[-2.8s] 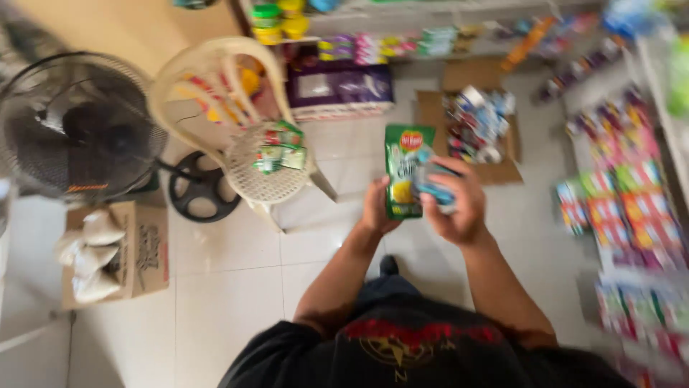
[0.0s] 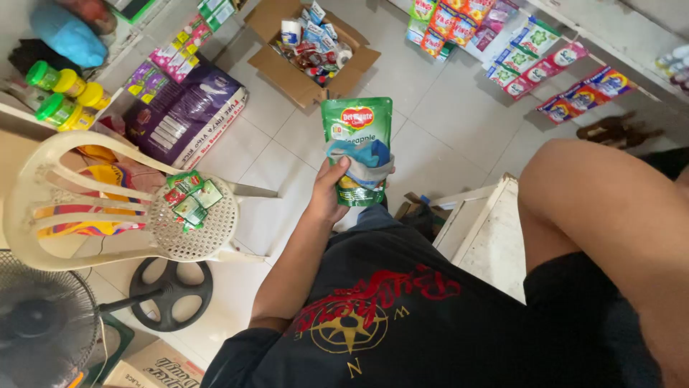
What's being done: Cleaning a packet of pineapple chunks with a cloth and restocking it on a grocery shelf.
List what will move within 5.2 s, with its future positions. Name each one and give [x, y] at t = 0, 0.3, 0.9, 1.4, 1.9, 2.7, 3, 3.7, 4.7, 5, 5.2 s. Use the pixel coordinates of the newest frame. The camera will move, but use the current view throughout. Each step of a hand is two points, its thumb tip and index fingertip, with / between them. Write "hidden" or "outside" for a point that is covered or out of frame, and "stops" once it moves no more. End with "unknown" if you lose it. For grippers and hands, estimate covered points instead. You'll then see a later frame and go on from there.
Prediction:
green Del Monte pineapple chunks pouch: [358, 151] [363, 154] [372, 147] [364, 142] [368, 143] [379, 144] [361, 133] [268, 228] [261, 249] stops
blue and grey cloth: [362, 162] [366, 165] [374, 157] [353, 145] [364, 144] [379, 128] [388, 139] [282, 211] [265, 230] stops
left hand: [352, 153]/[357, 142] [356, 156]/[362, 142] [363, 150]/[364, 145] [341, 149]/[359, 141] [333, 143]/[364, 141] [338, 138]/[375, 138] [326, 142]/[362, 131] [460, 217]/[468, 204] [461, 208]/[465, 201] [460, 206]/[462, 200] [459, 205]/[456, 199]

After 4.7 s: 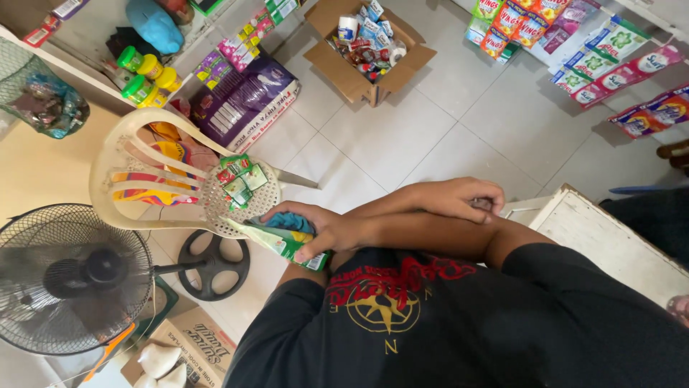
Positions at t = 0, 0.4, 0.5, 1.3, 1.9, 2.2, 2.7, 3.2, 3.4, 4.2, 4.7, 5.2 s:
green Del Monte pineapple chunks pouch: [282, 241] [286, 244] [284, 245] [285, 245] [284, 245] [284, 245] [307, 213] [372, 141] [372, 140] [363, 145] stops
blue and grey cloth: [287, 223] [290, 224] [289, 225] [290, 227] [290, 227] [290, 227] [320, 199] [393, 141] [393, 139] [383, 144] stops
left hand: [488, 222]/[494, 216] [488, 221]/[491, 214] [487, 219]/[484, 213] [488, 223]/[487, 216] [487, 217]/[485, 212] [487, 216]/[481, 211] [445, 174]/[452, 169] [362, 149]/[362, 144] [358, 153]/[354, 150] [344, 137]/[346, 141] [343, 138]/[346, 140] [333, 135]/[338, 141]
right hand: [302, 262]/[265, 219] [305, 266]/[266, 221] [306, 267]/[266, 222] [307, 268]/[267, 224] [306, 267]/[267, 223] [306, 267]/[266, 223] [326, 228]/[296, 186] [368, 176]/[380, 117] [367, 172]/[381, 115] [357, 180]/[370, 121] stops

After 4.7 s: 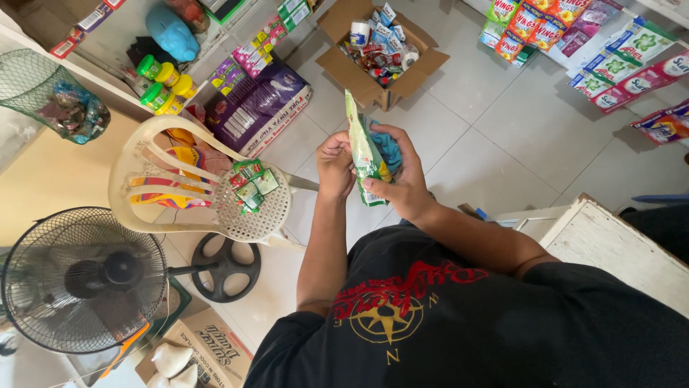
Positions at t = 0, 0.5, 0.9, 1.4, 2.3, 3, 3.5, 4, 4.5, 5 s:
green Del Monte pineapple chunks pouch: [366, 150] [366, 151] [364, 127] [369, 133] [353, 128] [387, 138] [380, 135] [369, 131] [374, 133] [386, 139]
blue and grey cloth: [385, 149] [385, 149] [384, 138] [352, 132] [370, 137] [379, 139] [372, 148] [377, 142] [396, 121] [395, 114]
left hand: [349, 142]/[352, 144] [340, 139]/[345, 145] [333, 133]/[346, 138] [327, 130]/[366, 124] [318, 128]/[361, 120] [346, 131]/[389, 132] [338, 123]/[387, 123] [330, 127]/[375, 114] [336, 127]/[382, 123] [350, 130]/[393, 131]
right hand: [362, 185]/[375, 128] [361, 186]/[375, 129] [356, 172]/[378, 119] [358, 152]/[334, 141] [371, 152]/[359, 149] [380, 152]/[367, 150] [373, 164]/[362, 159] [387, 171]/[365, 147] [390, 144]/[391, 113] [386, 132]/[391, 102]

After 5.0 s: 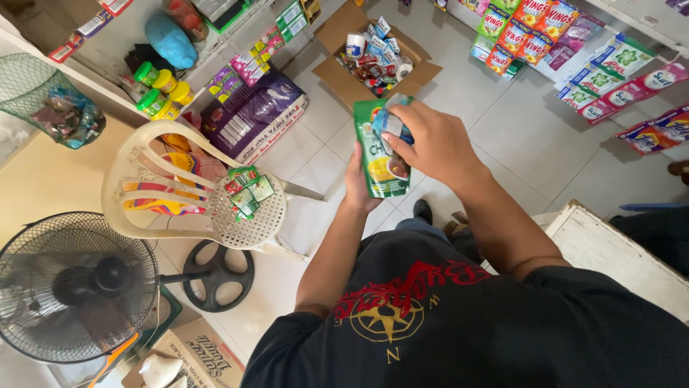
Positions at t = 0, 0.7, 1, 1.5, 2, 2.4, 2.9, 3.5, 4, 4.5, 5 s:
green Del Monte pineapple chunks pouch: [383, 148] [383, 148] [381, 145] [381, 144] [401, 150] [378, 140] [390, 146] [397, 151] [383, 142] [379, 140] [402, 148]
blue and grey cloth: [393, 123] [393, 130] [383, 172] [397, 146] [395, 137] [395, 150] [407, 122] [394, 65] [388, 135] [375, 192] [389, 155]
left hand: [349, 138]/[390, 140] [346, 140]/[386, 140] [346, 129]/[393, 125] [342, 135]/[386, 134] [354, 133]/[399, 138] [339, 133]/[384, 129] [353, 135]/[397, 134] [369, 141]/[409, 130] [347, 137]/[388, 132] [336, 127]/[404, 118] [361, 136]/[402, 132]
right hand: [385, 140]/[390, 111] [389, 144]/[392, 117] [383, 180]/[375, 156] [395, 154]/[396, 126] [394, 151]/[395, 123] [401, 165]/[393, 139] [397, 139]/[395, 111] [413, 99]/[409, 61] [382, 171]/[370, 138] [367, 214]/[357, 194] [385, 178]/[370, 169]

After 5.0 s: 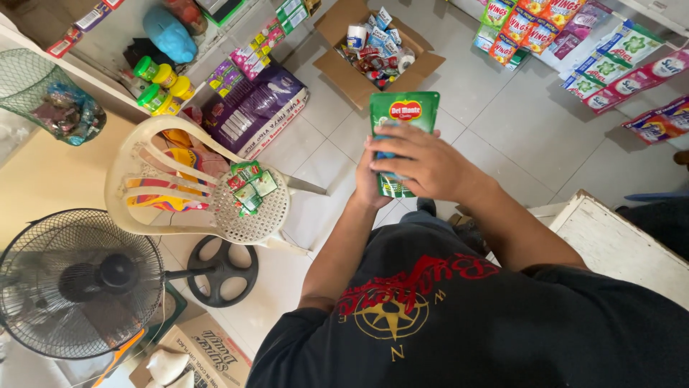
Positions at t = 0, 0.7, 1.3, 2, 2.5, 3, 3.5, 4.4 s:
green Del Monte pineapple chunks pouch: [402, 143] [403, 145] [405, 153] [419, 160] [382, 144] [391, 151] stops
blue and grey cloth: [389, 151] [396, 153] [411, 122] [448, 119] [492, 87] [418, 135] [421, 138] [426, 136]
left hand: [361, 131]/[402, 127] [360, 137]/[408, 138] [370, 136]/[420, 143] [390, 147]/[430, 154] [350, 140]/[392, 128] [354, 143]/[400, 143] stops
right hand: [385, 175]/[369, 166] [386, 170]/[376, 150] [398, 132]/[397, 100] [429, 131]/[430, 112] [497, 71]/[497, 56] [405, 146]/[414, 118] [408, 151]/[415, 124] [413, 148]/[420, 123]

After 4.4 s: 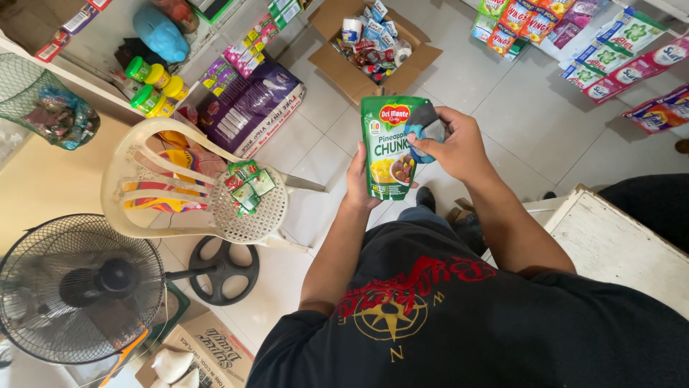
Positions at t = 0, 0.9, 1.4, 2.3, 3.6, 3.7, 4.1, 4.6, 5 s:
green Del Monte pineapple chunks pouch: [392, 147] [396, 145] [395, 142] [386, 141] [387, 141] [382, 139] stops
blue and grey cloth: [423, 131] [426, 131] [375, 155] [368, 180] [383, 135] [374, 146] [368, 186] [373, 143] [381, 140]
left hand: [354, 140]/[400, 140] [355, 136]/[401, 137] [351, 135]/[396, 135] [341, 138]/[383, 135] [333, 135]/[389, 133] [330, 137]/[383, 135] [331, 126]/[380, 132] [331, 137]/[382, 133] [329, 130]/[387, 130]
right hand: [410, 144]/[417, 118] [402, 127]/[413, 125] [362, 183]/[365, 140] [367, 188]/[356, 172] [381, 138]/[376, 118] [375, 154]/[367, 133] [370, 182]/[353, 170] [384, 155]/[377, 140] [399, 145]/[379, 147]

